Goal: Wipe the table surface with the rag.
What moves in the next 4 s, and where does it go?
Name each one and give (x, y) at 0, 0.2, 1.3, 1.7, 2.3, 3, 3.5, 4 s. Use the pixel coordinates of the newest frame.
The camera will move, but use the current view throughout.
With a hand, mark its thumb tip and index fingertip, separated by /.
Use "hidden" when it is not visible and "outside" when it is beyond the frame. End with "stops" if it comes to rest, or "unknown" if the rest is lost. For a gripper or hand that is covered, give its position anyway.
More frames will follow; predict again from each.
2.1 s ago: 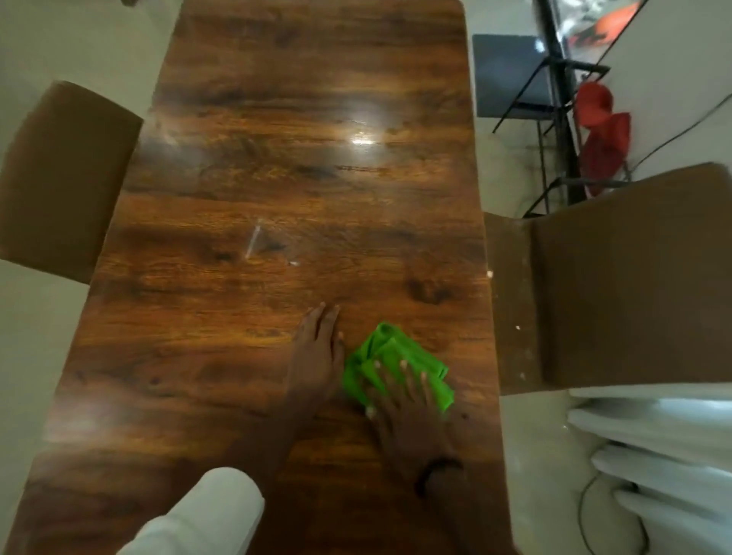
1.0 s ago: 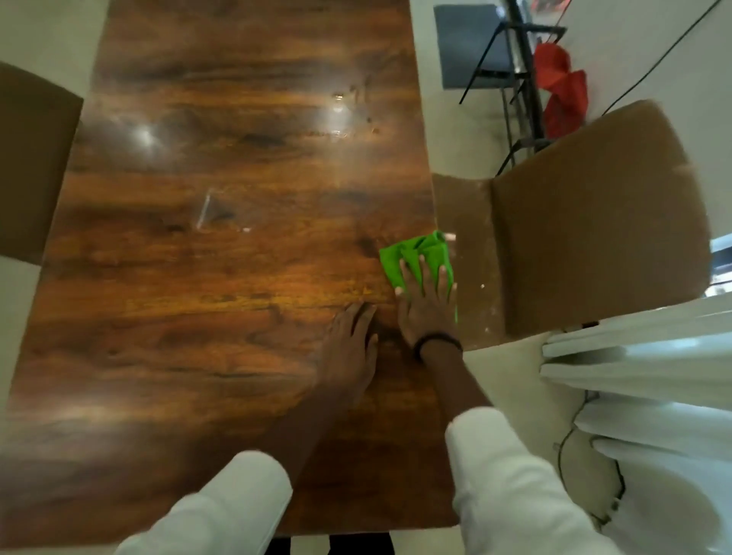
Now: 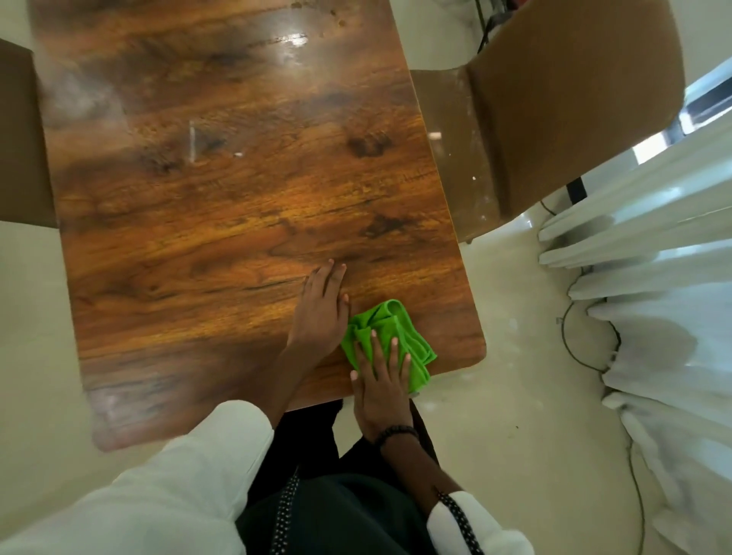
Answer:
green rag: (389, 342) (339, 350) (233, 215) (198, 102) (248, 105) (300, 142) hidden hidden
left hand: (343, 294)/(340, 265) (302, 308)/(298, 280) (179, 229)/(175, 212) (162, 173)/(155, 160) (204, 160)/(193, 143) (237, 149)/(221, 121) unknown
right hand: (358, 373)/(361, 340) (308, 385)/(305, 355) (220, 270)/(205, 228) (175, 122)/(170, 96) (223, 125)/(221, 96) (281, 174)/(274, 146) unknown

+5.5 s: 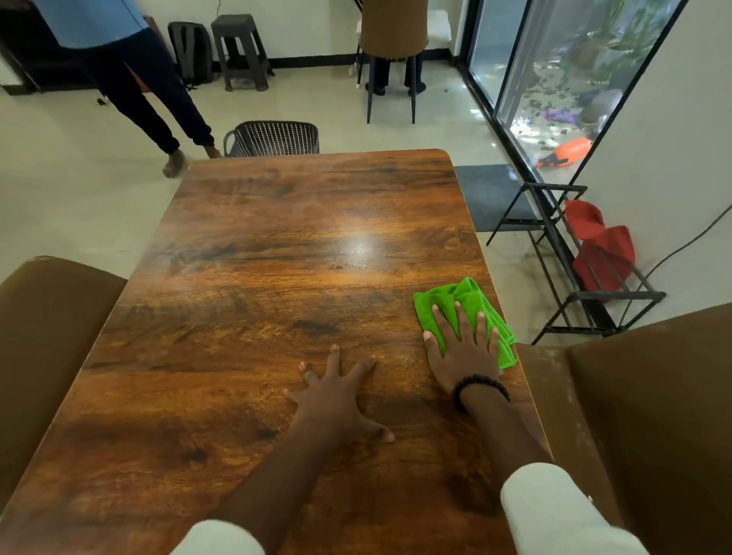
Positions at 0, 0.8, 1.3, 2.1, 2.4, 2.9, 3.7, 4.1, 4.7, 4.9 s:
green rag: (463, 323) (471, 362) outside outside outside outside outside outside outside outside
left hand: (392, 440)/(374, 355) (392, 442)/(374, 359) (443, 554)/(433, 486) outside outside outside outside outside outside outside
right hand: (430, 333)/(440, 304) (433, 374)/(446, 343) outside/(506, 539) outside outside outside outside outside outside outside

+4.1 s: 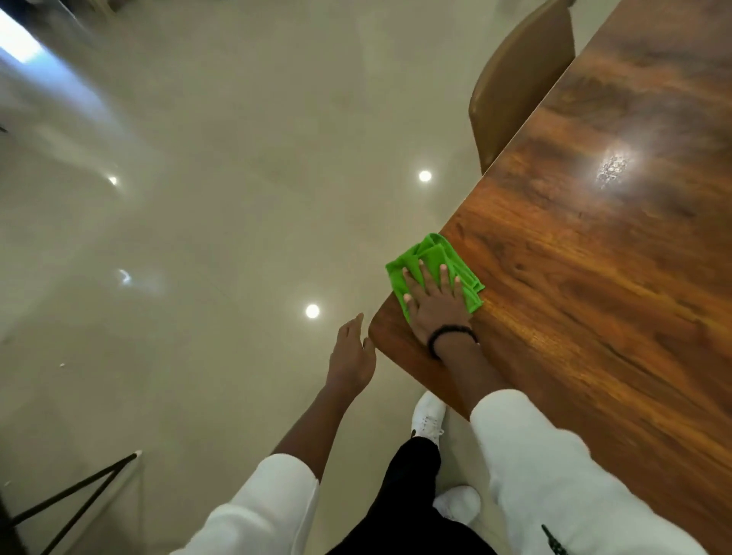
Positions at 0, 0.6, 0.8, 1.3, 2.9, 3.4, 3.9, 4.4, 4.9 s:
green rag: (435, 276) (438, 304) (498, 362) outside outside outside (632, 382) (500, 261) (539, 186)
left hand: (366, 339)/(359, 314) (376, 337)/(370, 310) (448, 363)/(445, 335) (586, 492)/(600, 457) outside (702, 540)/(719, 505) (615, 373)/(611, 347) (409, 217)/(421, 218) (500, 101)/(511, 111)
right hand: (411, 294)/(409, 266) (419, 328)/(416, 297) (476, 394)/(470, 360) outside outside unknown

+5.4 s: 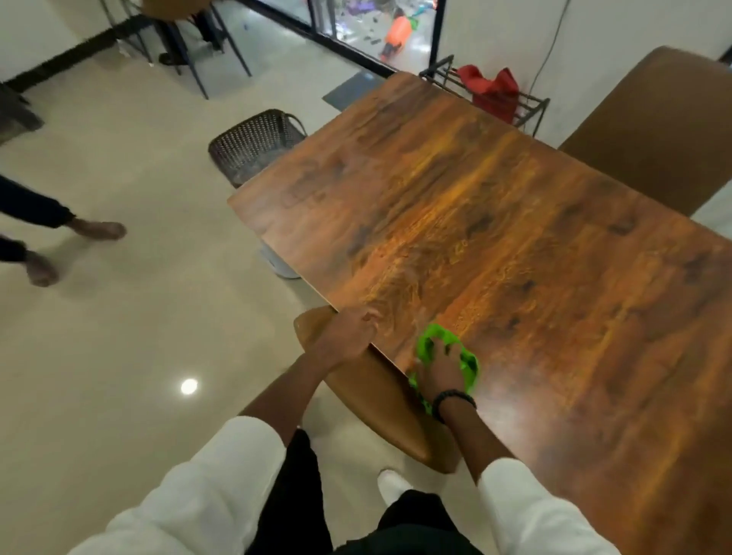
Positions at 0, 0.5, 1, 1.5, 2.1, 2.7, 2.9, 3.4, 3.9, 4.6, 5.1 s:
green rag: (444, 360) (406, 327) (326, 262) (348, 202) (308, 152) (265, 213) (272, 214) (343, 145) (361, 147) (379, 101) (445, 100)
left hand: (374, 324)/(379, 318) (334, 267)/(344, 266) (303, 220)/(309, 218) (263, 187)/(267, 183) (259, 162)/(268, 164) (231, 186)/(240, 196) (232, 191)/(238, 196) (296, 136)/(300, 131) (335, 118)/(337, 113) (337, 101)/(346, 108) (360, 101)/(356, 95)
right hand: (418, 360)/(435, 340) (390, 328)/(412, 316) (292, 280)/(301, 263) (327, 202)/(333, 190) (290, 153)/(297, 143) (244, 224)/(245, 214) (253, 225)/(254, 213) (329, 146)/(338, 137) (348, 146)/(357, 138) (365, 99)/(367, 95) (432, 94)/(444, 89)

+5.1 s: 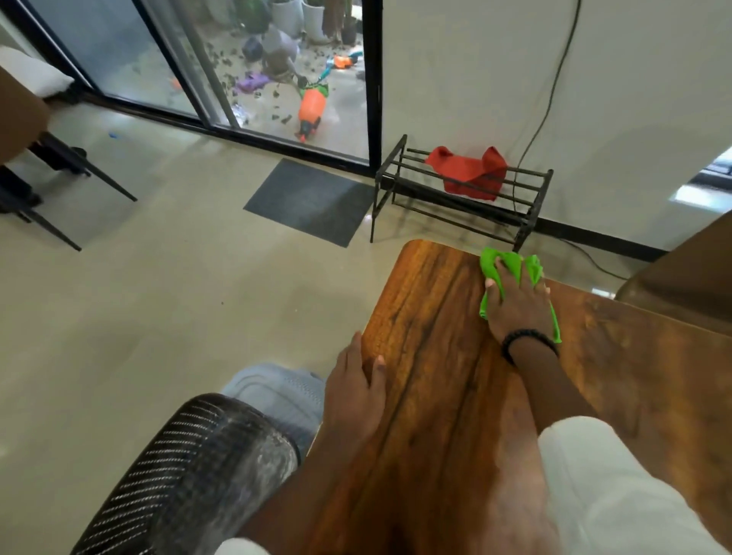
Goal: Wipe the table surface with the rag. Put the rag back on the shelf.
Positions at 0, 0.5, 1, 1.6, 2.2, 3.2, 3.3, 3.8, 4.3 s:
green rag: (516, 287) (528, 315) (402, 441) (335, 554) outside outside outside outside (310, 5)
left hand: (380, 355)/(358, 328) (393, 336)/(369, 309) (369, 373)/(351, 345) (279, 512)/(282, 477) outside outside outside outside (304, 2)/outside
right hand: (491, 282)/(499, 262) (507, 318)/(506, 291) (363, 462)/(360, 422) outside/(288, 539) outside outside outside outside outside

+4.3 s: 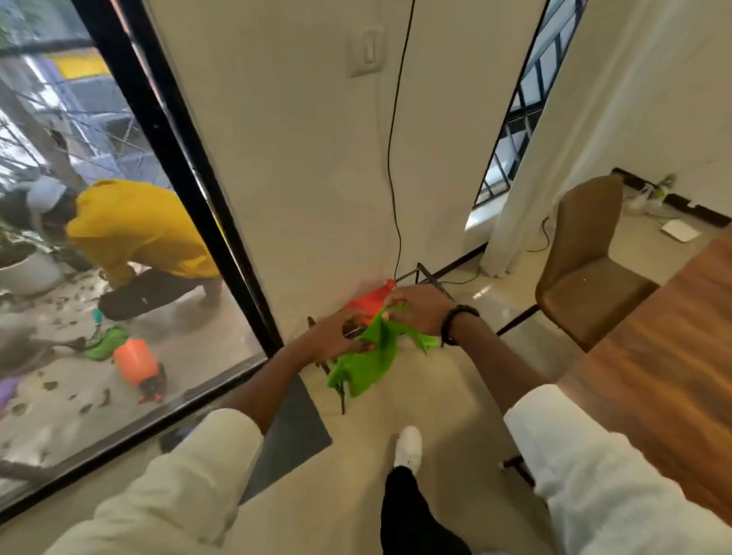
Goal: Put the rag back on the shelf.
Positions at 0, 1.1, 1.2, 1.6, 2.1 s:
green rag: (375, 349) (398, 321) (391, 316) (389, 329) (389, 333)
left hand: (374, 353)/(372, 328) (384, 318)/(383, 324) (378, 309)/(377, 318) (377, 324)/(376, 329) (381, 333)/(379, 334)
right hand: (385, 315)/(385, 313) (410, 308)/(403, 307) (405, 301)/(398, 299) (397, 319)/(392, 316) (398, 322)/(394, 318)

